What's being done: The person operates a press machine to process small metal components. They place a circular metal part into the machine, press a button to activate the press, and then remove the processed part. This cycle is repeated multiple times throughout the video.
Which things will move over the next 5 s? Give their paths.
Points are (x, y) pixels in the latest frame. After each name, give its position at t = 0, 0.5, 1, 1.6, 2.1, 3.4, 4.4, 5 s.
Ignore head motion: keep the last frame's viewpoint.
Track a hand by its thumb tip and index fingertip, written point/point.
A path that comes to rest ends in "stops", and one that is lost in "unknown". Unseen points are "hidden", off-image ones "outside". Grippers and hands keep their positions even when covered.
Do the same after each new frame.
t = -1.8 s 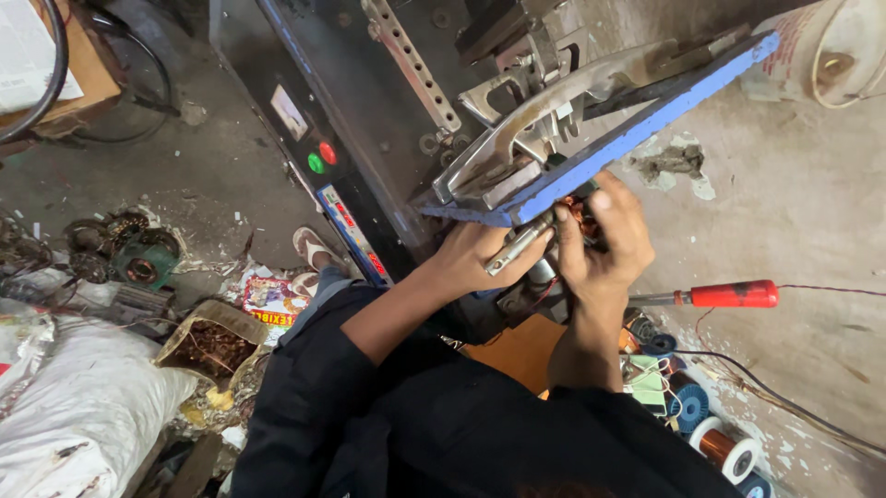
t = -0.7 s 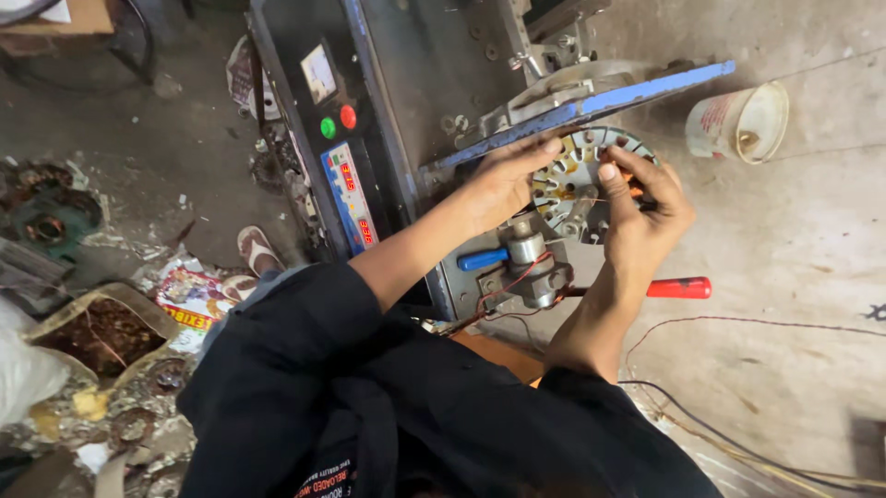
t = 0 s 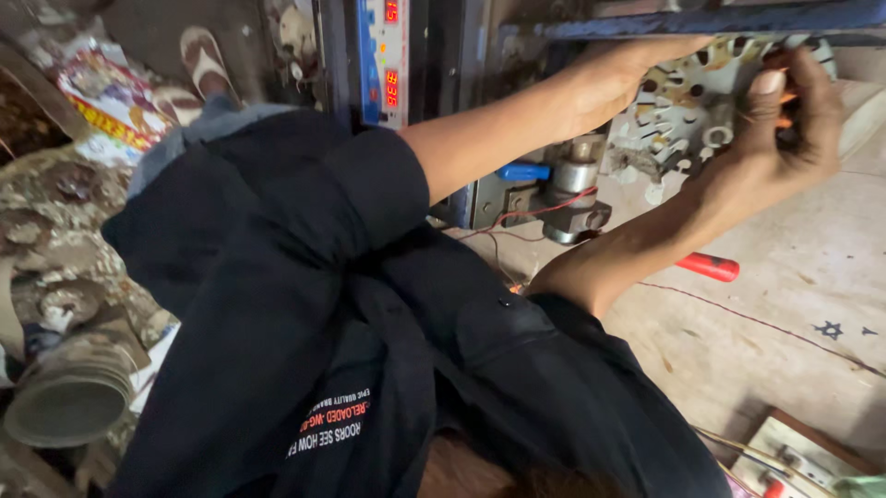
round slotted metal fan stator with green rim and copper coils: (723, 100) (732, 106) (733, 102) (724, 104) (721, 120) (801, 106) (704, 125) (701, 126)
left hand: (697, 45)/(718, 38) (704, 52)/(727, 45) (704, 52)/(730, 29) (698, 50)/(706, 53) outside (604, 93)/(610, 113) (616, 100)/(646, 81) (639, 92)/(660, 84)
right hand: (767, 67)/(806, 50) (766, 71)/(794, 53) (764, 70)/(796, 51) (772, 56)/(798, 50) (756, 90)/(778, 92) (812, 65)/(849, 36) (794, 83)/(853, 47) (759, 101)/(813, 65)

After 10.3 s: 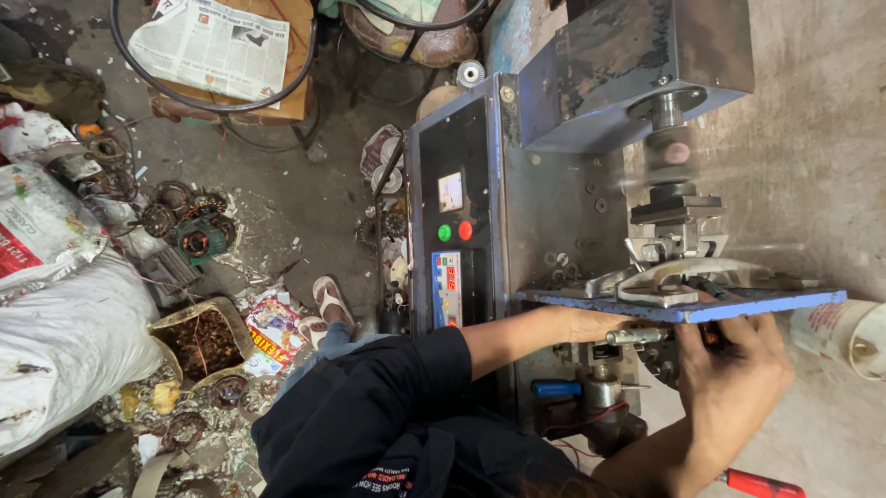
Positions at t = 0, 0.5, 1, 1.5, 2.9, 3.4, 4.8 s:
round slotted metal fan stator with green rim and copper coils: (681, 333) (682, 330) (683, 328) (683, 329) (674, 337) (676, 337) (663, 342)
left hand: (638, 314)/(669, 298) (627, 311)/(665, 297) (605, 285)/(630, 285) (624, 290)/(645, 289) (627, 311)/(664, 291) (626, 310)/(662, 293) (627, 303)/(660, 290)
right hand: (683, 318)/(702, 293) (685, 318)/(703, 292) (688, 303)/(706, 276) (697, 302)/(714, 275) (669, 318)/(694, 301) (674, 318)/(698, 306) (669, 321)/(674, 310)

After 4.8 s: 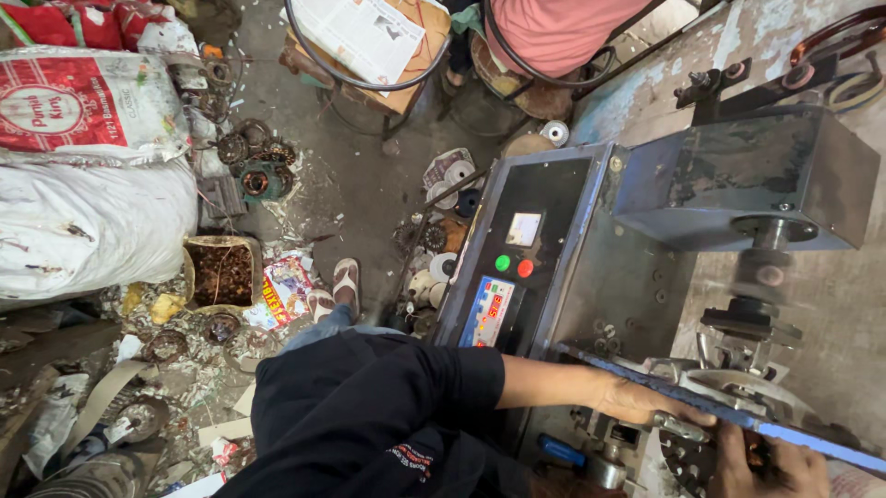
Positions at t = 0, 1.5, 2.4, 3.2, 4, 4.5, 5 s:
round slotted metal fan stator with green rim and copper coils: (713, 443) (778, 429) (785, 429) (748, 431) (731, 434) (748, 481) (762, 486)
left hand: (685, 390)/(719, 391) (723, 418)/(730, 416) (709, 340)/(692, 362) (723, 439)/(734, 390) (692, 437)/(733, 408) (730, 480)/(779, 429) (733, 457)/(754, 432)
right hand: (731, 424)/(741, 415) (766, 419)/(797, 393) (780, 415)/(808, 395) (766, 415)/(807, 413) (721, 418)/(749, 417) (751, 474)/(774, 479) (776, 482)/(796, 485)

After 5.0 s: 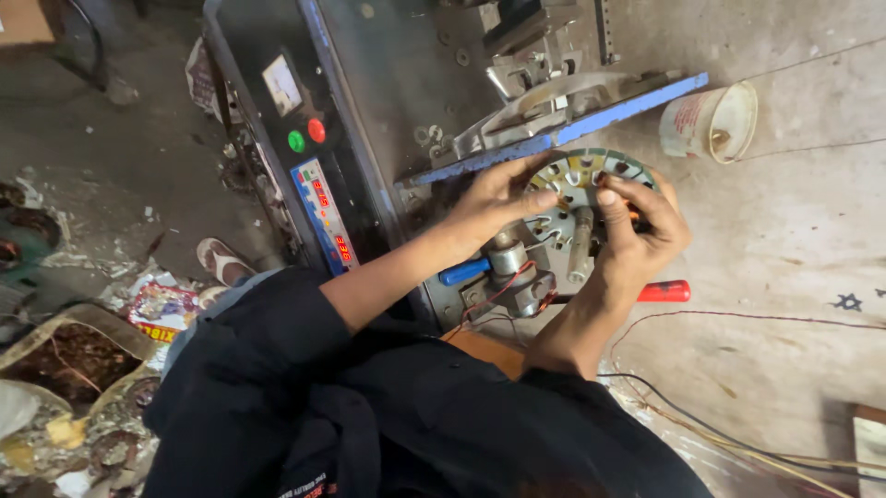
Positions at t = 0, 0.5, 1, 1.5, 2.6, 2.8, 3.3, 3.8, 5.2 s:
round slotted metal fan stator with green rim and copper coils: (590, 202) (586, 197) (578, 193) (572, 188) (571, 182) (565, 186) (566, 183) (564, 195) (569, 175)
left hand: (552, 198)/(565, 156) (567, 162)/(591, 154) (537, 158)/(554, 149) (547, 155)/(557, 138) (545, 149)/(562, 126) (544, 147)/(561, 132) (517, 179)/(539, 188) (297, 229)/(297, 184) (475, 215)/(493, 194)
right hand: (597, 189)/(613, 178) (594, 180)/(608, 167) (579, 172)/(593, 160) (580, 158)/(589, 145) (574, 148)/(587, 134) (569, 151)/(578, 140) (570, 151)/(584, 140) (566, 157)/(583, 154) (570, 146)/(580, 121)

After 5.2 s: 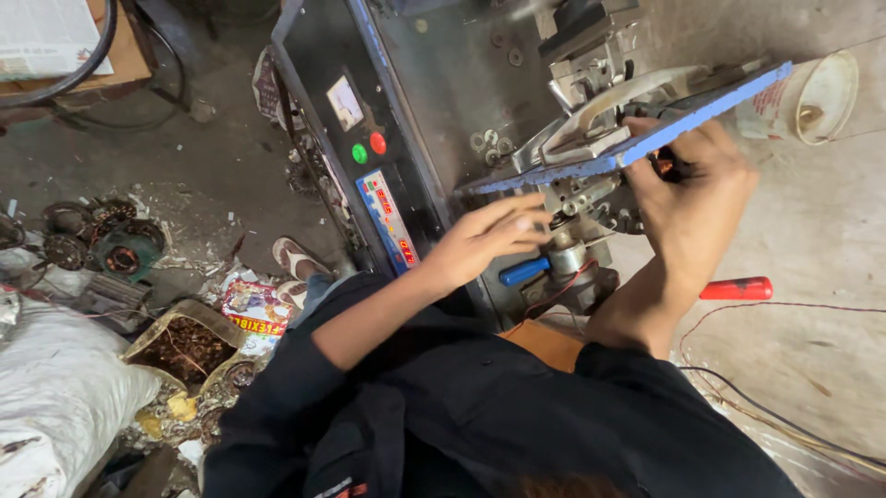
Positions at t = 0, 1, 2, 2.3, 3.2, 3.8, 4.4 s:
round slotted metal fan stator with green rim and copper coils: (626, 180) (632, 174) (622, 199) stops
left hand: (525, 219)/(545, 197) (573, 154)/(592, 134) unknown
right hand: (629, 149)/(640, 123) (634, 152)/(643, 119) (617, 172)/(642, 153) stops

